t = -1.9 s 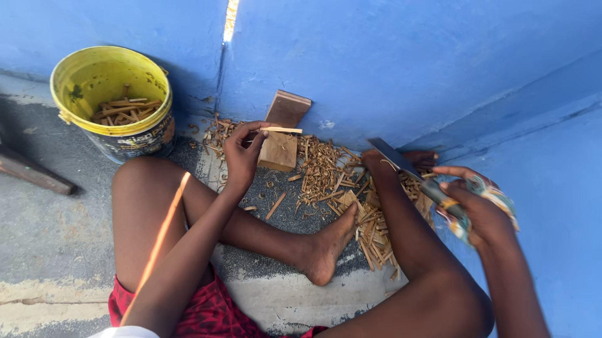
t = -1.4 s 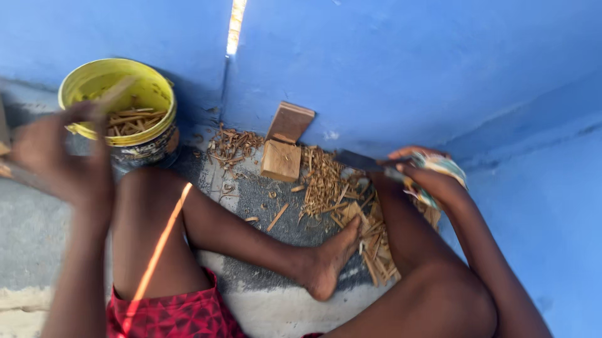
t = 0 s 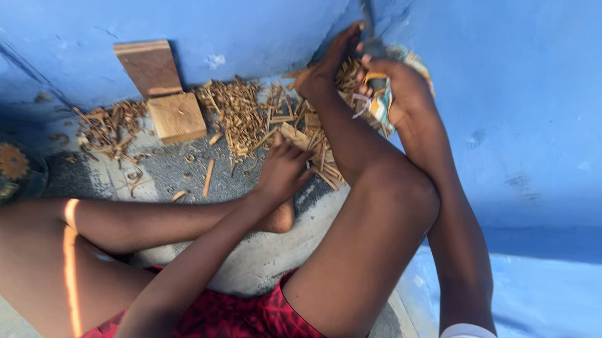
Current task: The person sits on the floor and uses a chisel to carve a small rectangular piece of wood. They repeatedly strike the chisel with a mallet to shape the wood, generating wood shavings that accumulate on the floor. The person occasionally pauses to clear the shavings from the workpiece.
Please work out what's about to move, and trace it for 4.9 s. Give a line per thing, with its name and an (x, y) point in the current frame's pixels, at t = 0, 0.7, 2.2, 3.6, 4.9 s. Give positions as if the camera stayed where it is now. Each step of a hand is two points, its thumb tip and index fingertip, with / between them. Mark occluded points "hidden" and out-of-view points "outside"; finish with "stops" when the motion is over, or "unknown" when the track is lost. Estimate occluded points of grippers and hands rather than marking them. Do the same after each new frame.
wide flat chisel: (373, 42) (364, 50) (280, 48) (262, 99) (233, 184)
thin brown wooden stick: hidden (316, 146) (144, 116) hidden hidden
left hand: (308, 171)/(309, 156) (303, 142)/(306, 139) (171, 131)/(171, 125) (162, 126)/(151, 127) (174, 148)/(159, 130)
right hand: (367, 61)/(359, 54) (363, 71)/(359, 57) (290, 74)/(282, 61) (280, 122)/(275, 100) (234, 196)/(233, 188)

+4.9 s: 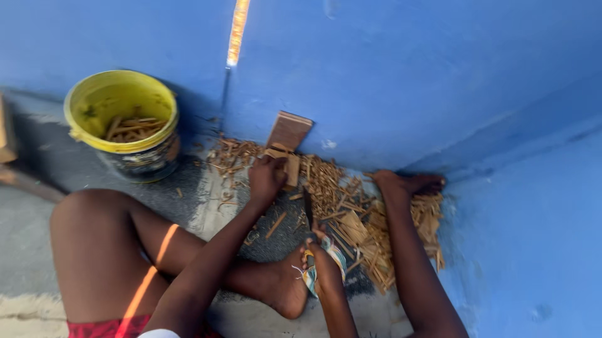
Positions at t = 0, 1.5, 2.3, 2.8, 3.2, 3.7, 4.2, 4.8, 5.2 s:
wide flat chisel: (311, 228) (297, 203) (295, 207) (295, 202) (289, 201) (288, 205) (286, 203) (288, 197) (286, 191)
left hand: (284, 177)/(282, 160) (283, 173)/(269, 148) (281, 175)/(275, 171) (277, 177)/(274, 173) (285, 169)/(266, 156) (283, 202)/(289, 176) (279, 205)/(292, 179) (285, 203)/(293, 180) (284, 196)/(291, 172)
right hand: (308, 239)/(308, 231) (441, 165)/(428, 183) (441, 161)/(428, 185) (445, 163)/(433, 185) (438, 157)/(433, 185) (438, 165)/(427, 186) (439, 178)/(416, 165) (419, 153)/(431, 186) (436, 178)/(420, 181)

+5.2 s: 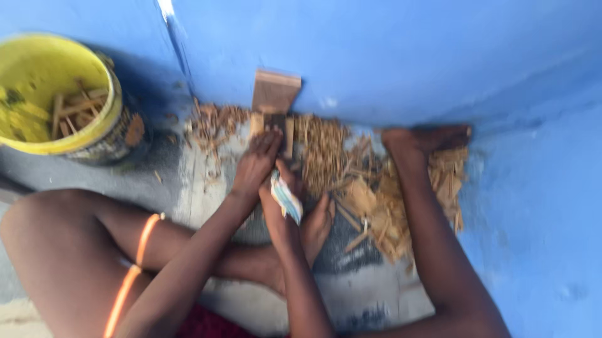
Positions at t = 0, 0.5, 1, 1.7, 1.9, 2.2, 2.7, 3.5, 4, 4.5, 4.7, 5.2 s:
wide flat chisel: (276, 155) (298, 159) (304, 172) (299, 173) (298, 172) (301, 174) (295, 169) (292, 169) (293, 168) (283, 165) stops
thin brown wooden stick: (268, 115) (266, 113) (256, 119) (256, 122) (257, 117) (262, 120) (268, 116) stops
left hand: (274, 161)/(278, 132) (274, 158)/(259, 117) (257, 146)/(256, 127) (255, 145)/(253, 127) (260, 138)/(257, 127) (259, 135)/(255, 133) (268, 131)/(263, 131) (265, 137)/(250, 115) (268, 137)/(238, 105) (273, 169)/(279, 139) (275, 169)/(279, 140) (277, 165)/(280, 135)
right hand: (463, 124)/(442, 125) (480, 112)/(460, 133) (303, 186)/(309, 171) (298, 187)/(301, 174) (299, 183)/(306, 170) (311, 181)/(328, 168) (464, 125)/(455, 129) (471, 114)/(454, 129) (466, 106)/(448, 124) (462, 105)/(459, 134) (465, 112)/(452, 131) (467, 124)/(454, 124)

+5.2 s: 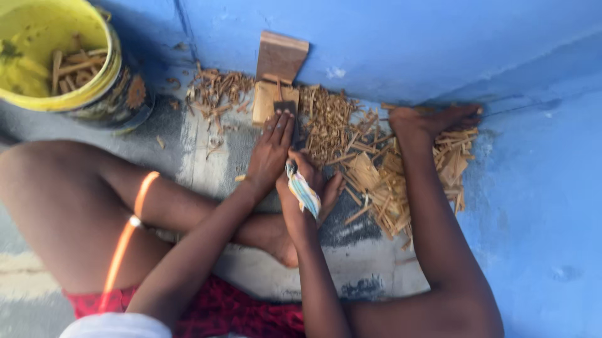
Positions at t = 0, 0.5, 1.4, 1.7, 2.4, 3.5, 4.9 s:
wide flat chisel: (288, 146) (289, 149) (287, 125) (323, 137) (303, 154) (291, 152) (329, 148)
thin brown wooden stick: (280, 94) (280, 94) (283, 93) (285, 92) (279, 97) (282, 100) (294, 100)
left hand: (284, 148)/(288, 116) (287, 148)/(293, 122) (281, 141)/(286, 104) (284, 130)/(283, 104) (274, 121)/(271, 108) (282, 163)/(286, 131) (283, 118)/(286, 99)
right hand: (487, 116)/(472, 116) (468, 95)/(449, 100) (443, 68)/(462, 107) (474, 79)/(467, 109) (490, 115)/(478, 122) (492, 122)/(476, 124) (326, 158)/(331, 144)

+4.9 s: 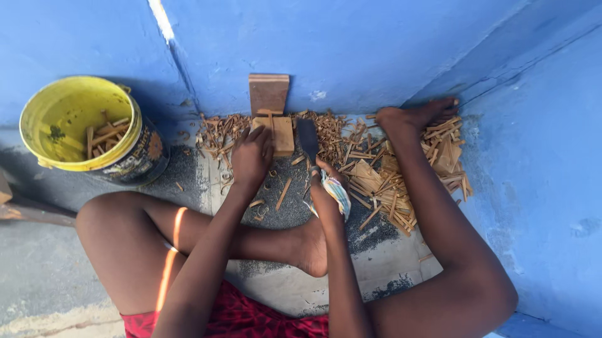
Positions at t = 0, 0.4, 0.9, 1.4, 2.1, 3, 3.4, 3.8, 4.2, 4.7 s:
wide flat chisel: (313, 162) (291, 176) (280, 179) (276, 156) (280, 160) (306, 167) (295, 165) (297, 172) (296, 173) (294, 177)
left hand: (269, 146)/(268, 130) (264, 153)/(257, 131) (271, 181)/(267, 152) (268, 153)/(268, 127) (277, 169)/(277, 140) (270, 150)/(267, 135) (273, 152)/(271, 133) (268, 145)/(266, 135) (270, 145)/(264, 137) (270, 148)/(251, 134)
right hand: (312, 171)/(314, 159) (295, 186)/(300, 173) (437, 100)/(433, 120) (440, 93)/(428, 106) (445, 93)/(438, 115) (307, 174)/(306, 166) (299, 175)/(298, 164) (301, 180)/(301, 171) (303, 181)/(298, 172) (425, 93)/(434, 118)

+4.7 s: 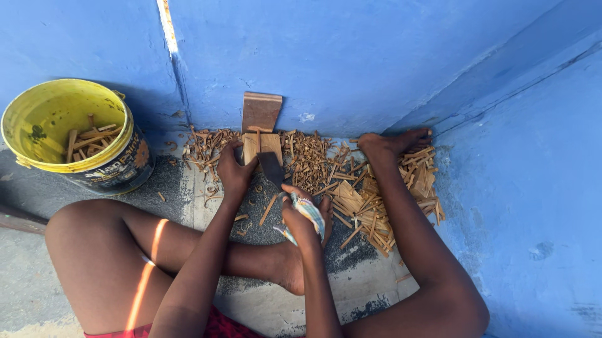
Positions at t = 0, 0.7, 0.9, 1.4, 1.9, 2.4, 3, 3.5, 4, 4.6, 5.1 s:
wide flat chisel: (279, 187) (275, 187) (273, 185) (262, 176) (268, 162) (296, 177) (274, 183) (266, 182) (261, 167) (315, 174) (268, 177)
thin brown wooden stick: (259, 142) (257, 139) (257, 139) (257, 139) (256, 139) (256, 139) (256, 137) (256, 137) (259, 141) (261, 145) (196, 116)
left hand: (257, 158)/(238, 143) (255, 158)/(237, 144) (251, 179)/(253, 153) (258, 177)/(265, 151) (261, 169)/(259, 136) (253, 156)/(253, 148) (245, 164)/(234, 142) (263, 189)/(266, 156) (251, 173)/(265, 149) (257, 147)/(249, 143) (190, 138)/(186, 136)
right hand: (404, 112)/(411, 135) (426, 125)/(418, 136) (425, 125)/(418, 136) (424, 112)/(411, 126) (285, 163)/(293, 152) (299, 186)/(299, 174) (277, 193)/(275, 181) (269, 195)/(270, 185) (260, 169)/(262, 158) (315, 178)/(317, 169) (273, 185)/(273, 174)

